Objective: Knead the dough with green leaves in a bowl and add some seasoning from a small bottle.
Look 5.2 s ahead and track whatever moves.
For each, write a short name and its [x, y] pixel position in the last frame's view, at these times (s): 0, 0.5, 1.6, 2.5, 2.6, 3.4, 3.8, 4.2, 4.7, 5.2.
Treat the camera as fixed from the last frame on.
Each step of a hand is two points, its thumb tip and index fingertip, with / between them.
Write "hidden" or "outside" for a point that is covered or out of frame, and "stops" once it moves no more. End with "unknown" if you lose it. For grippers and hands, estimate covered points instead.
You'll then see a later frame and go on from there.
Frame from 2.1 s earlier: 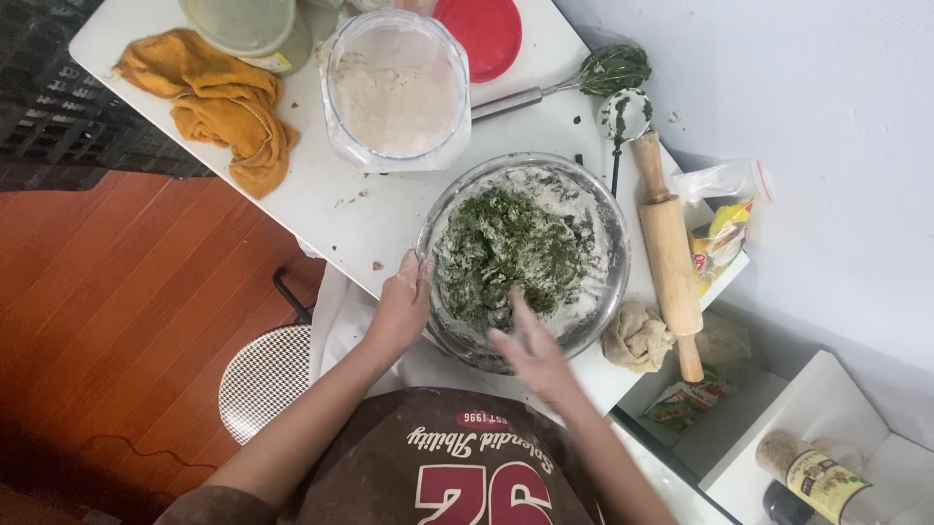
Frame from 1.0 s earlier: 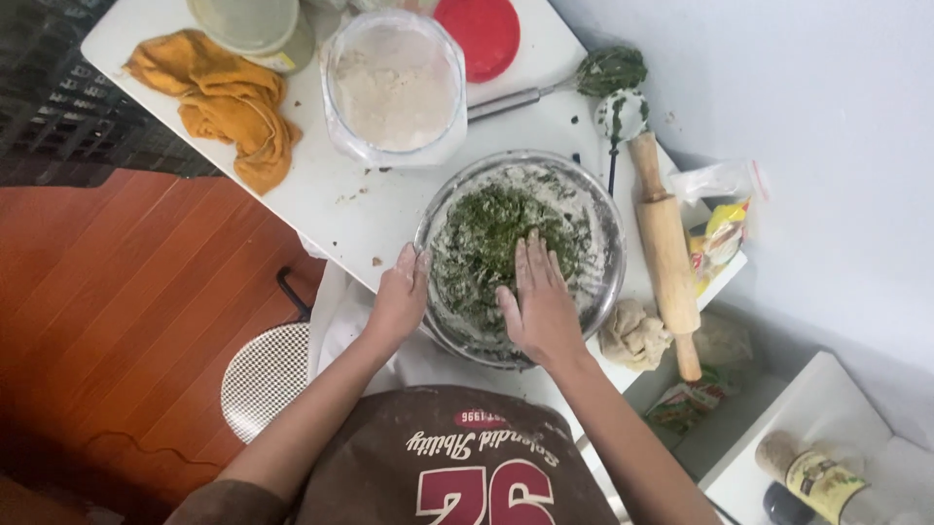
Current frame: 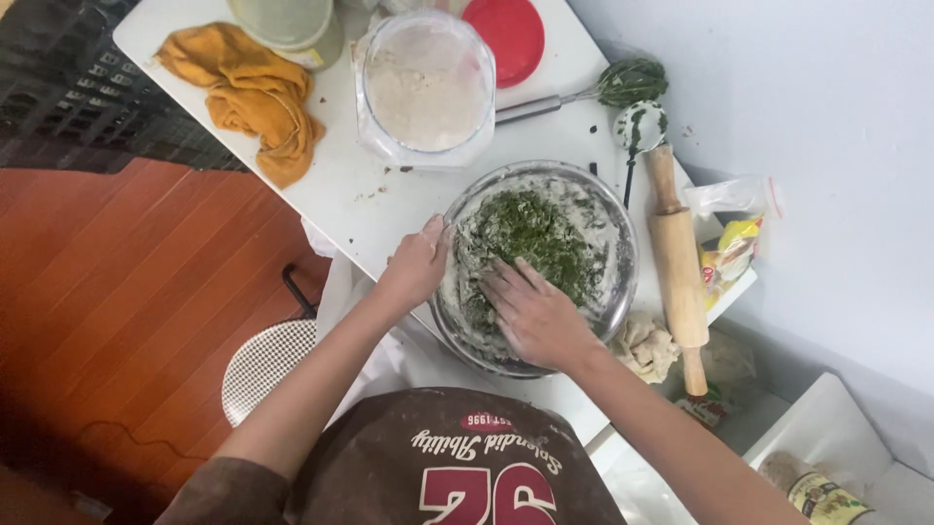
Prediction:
stainless steel mixing bowl: [533, 270] [530, 272] [535, 278] [536, 276] [537, 277] [537, 283] [536, 285] [531, 286] [533, 290] [530, 297]
floury dough with green leaves: [525, 261] [522, 262] [528, 265] [529, 267] [536, 265] [529, 274] [543, 280] [536, 278] [544, 285] [532, 292]
left hand: [446, 234]/[443, 225] [449, 229]/[445, 218] [454, 240]/[450, 224] [455, 242]/[449, 232] [456, 241]/[452, 234] [458, 249]/[456, 244] [456, 252]/[450, 254] [457, 254]/[452, 255] [458, 252]/[455, 248] [446, 261]/[440, 252]
right hand: [491, 317]/[484, 281] [467, 335]/[459, 298] [518, 259]/[544, 213] [540, 245]/[546, 229] [508, 279]/[509, 261] [519, 257]/[561, 220] [533, 269]/[575, 232] [523, 310]/[574, 285] [530, 292]/[551, 259] [523, 292]/[549, 257]

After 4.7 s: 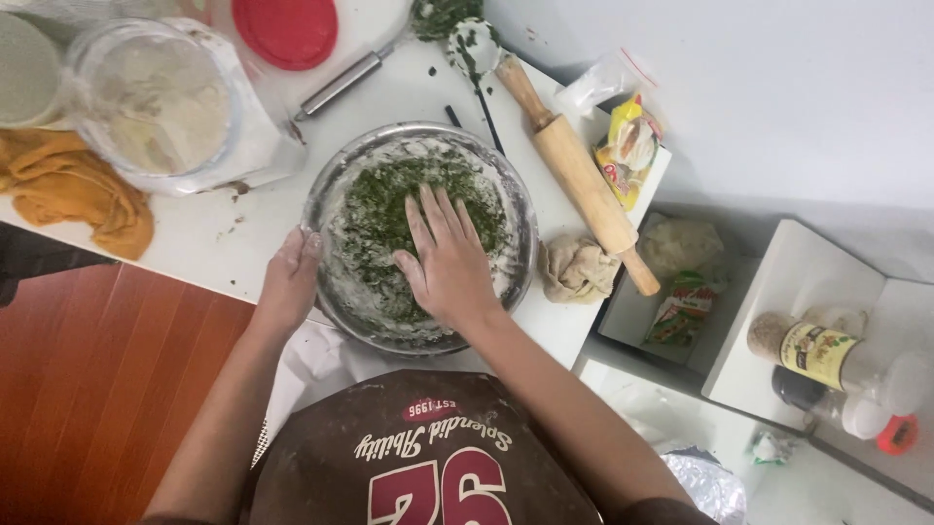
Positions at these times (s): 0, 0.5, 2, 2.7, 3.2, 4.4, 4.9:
floury dough with green leaves: [417, 230] [411, 242] [399, 242] [413, 237] [401, 232] [407, 239] [413, 247]
left hand: [313, 236]/[319, 231] [313, 249]/[312, 241] [311, 250]/[315, 251] [320, 229]/[318, 219] [315, 237]/[317, 227] [324, 269]/[329, 258] [330, 281]/[336, 272]
right hand: [402, 245]/[416, 199] [400, 246]/[414, 199] [405, 311]/[386, 282] [371, 175]/[386, 166] [394, 205]/[405, 165] [392, 225]/[401, 188] [397, 249]/[426, 218]

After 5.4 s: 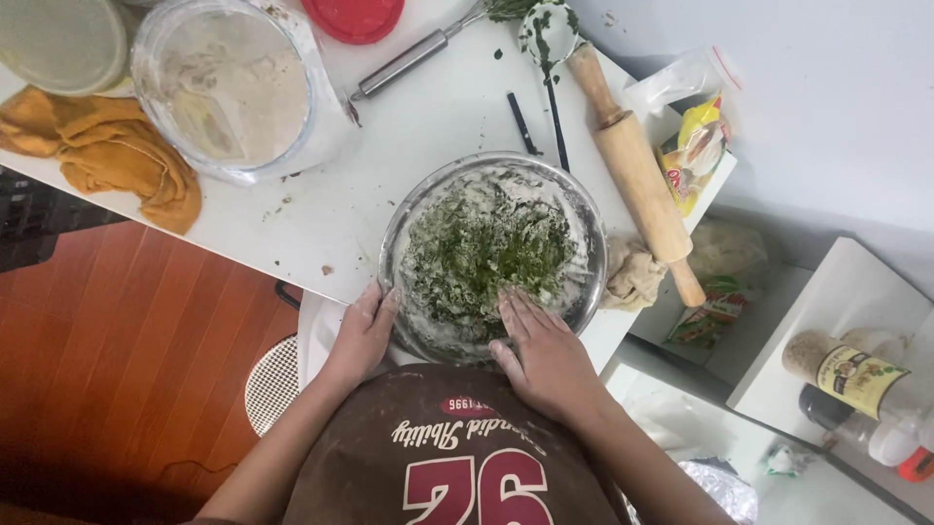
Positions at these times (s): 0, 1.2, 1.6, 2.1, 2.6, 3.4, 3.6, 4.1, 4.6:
stainless steel mixing bowl: [493, 262] [513, 248] [522, 227] [495, 222] [483, 228] [479, 216] [477, 217] [482, 228] [475, 210]
floury dough with green leaves: [486, 257] [506, 244] [520, 222] [486, 221] [470, 228] [470, 215] [466, 216] [477, 223] [473, 208]
left hand: [395, 294]/[398, 285] [418, 209]/[415, 218] [428, 186]/[425, 187] [392, 197]/[393, 196] [376, 208]/[377, 219] [378, 203]/[376, 208] [375, 200]/[374, 206] [391, 202]/[374, 175] [383, 197]/[370, 165]
right hand: [490, 343]/[505, 292] [456, 263]/[467, 224] [451, 226]/[463, 196] [526, 234]/[551, 209] [528, 227]/[544, 207] [490, 159]/[502, 159] [492, 183]/[497, 167] [424, 242]/[439, 182] [434, 186]/[447, 164]

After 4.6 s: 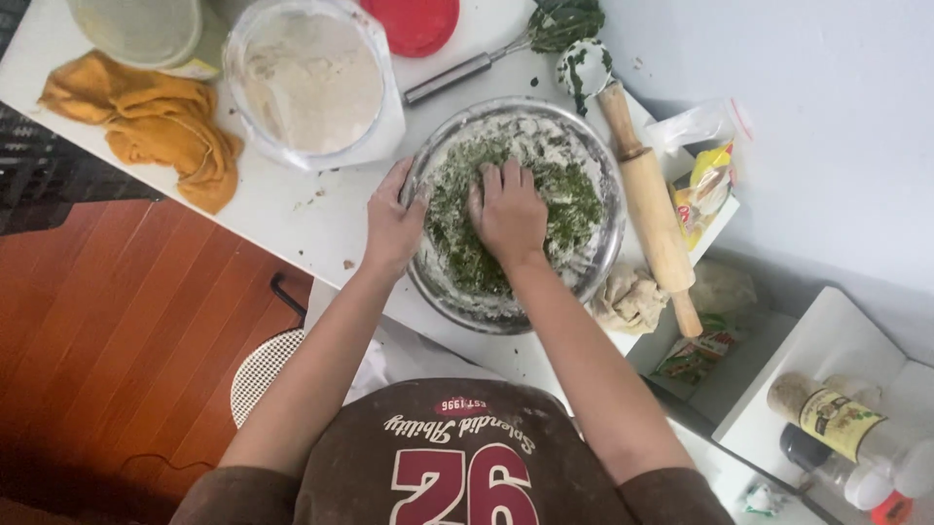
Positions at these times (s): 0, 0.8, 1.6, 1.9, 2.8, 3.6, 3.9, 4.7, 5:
right hand: [474, 189]/[489, 169] [471, 264]/[505, 179] [553, 267]/[545, 196] [545, 263]/[494, 185] [565, 281]/[566, 190] [460, 285]/[458, 236] [490, 235]/[498, 192] [497, 181]/[494, 143] [451, 231]/[438, 221]

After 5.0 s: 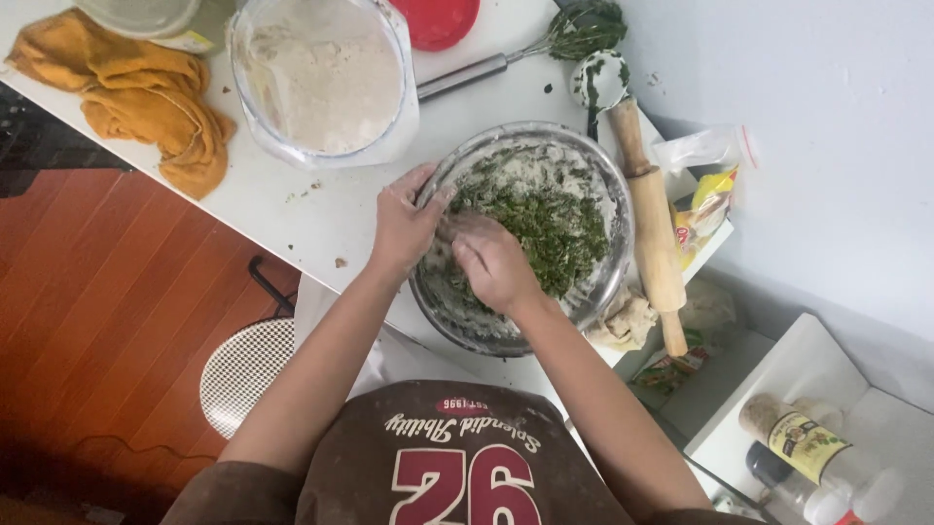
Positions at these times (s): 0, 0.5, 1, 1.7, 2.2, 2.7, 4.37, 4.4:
stainless steel mixing bowl: [521, 239] [530, 239] [530, 244] [531, 241] [512, 257] stops
floury dough with green leaves: [521, 238] [530, 235] [524, 237] [525, 238] [502, 248] stops
left hand: [450, 192]/[448, 173] [456, 193]/[452, 176] [454, 199]/[449, 179] [451, 196]/[450, 175] [556, 303]/[554, 232] [569, 312]/[561, 279] [625, 300]/[613, 229] [603, 273]/[591, 229]
right hand: [463, 241]/[450, 230] [494, 198]/[495, 178] [506, 305]/[497, 280] [490, 223]/[510, 192] [616, 231]/[571, 193] [591, 270]/[610, 220] [564, 282]/[580, 232] [570, 286]/[570, 236]

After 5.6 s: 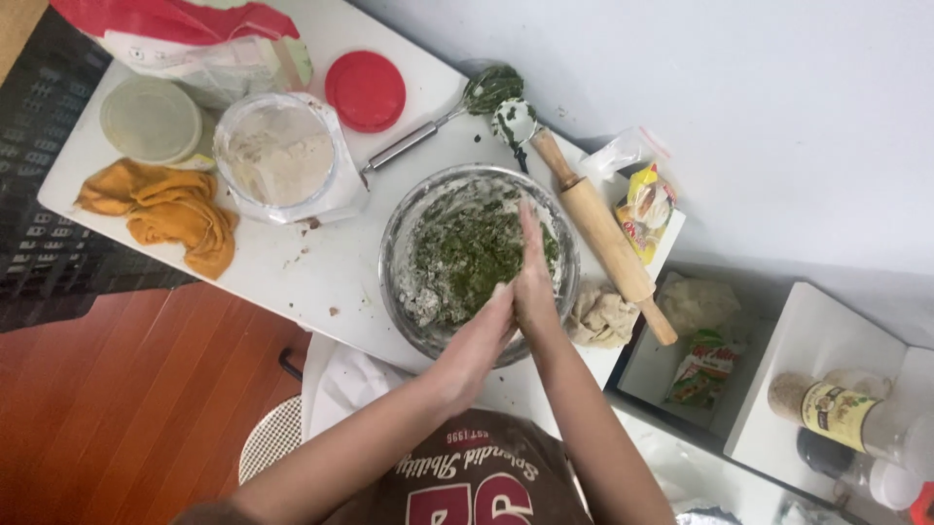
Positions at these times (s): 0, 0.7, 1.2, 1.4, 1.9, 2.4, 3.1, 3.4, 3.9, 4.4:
left hand: [503, 291]/[518, 284] [570, 495]/[608, 389] [512, 308]/[532, 273] [532, 320]/[544, 271] [510, 391]/[516, 346] outside/[643, 469] [470, 297]/[462, 263] [507, 346]/[518, 302] [492, 314]/[501, 305] [485, 301]/[483, 266]
right hand: [537, 247]/[517, 222] [546, 286]/[494, 273] [517, 298]/[487, 285] [524, 308]/[495, 278] [570, 271]/[539, 245] [546, 278]/[500, 255] [491, 315]/[481, 279] [512, 311]/[504, 266] [492, 318]/[479, 275] [506, 323]/[485, 316]

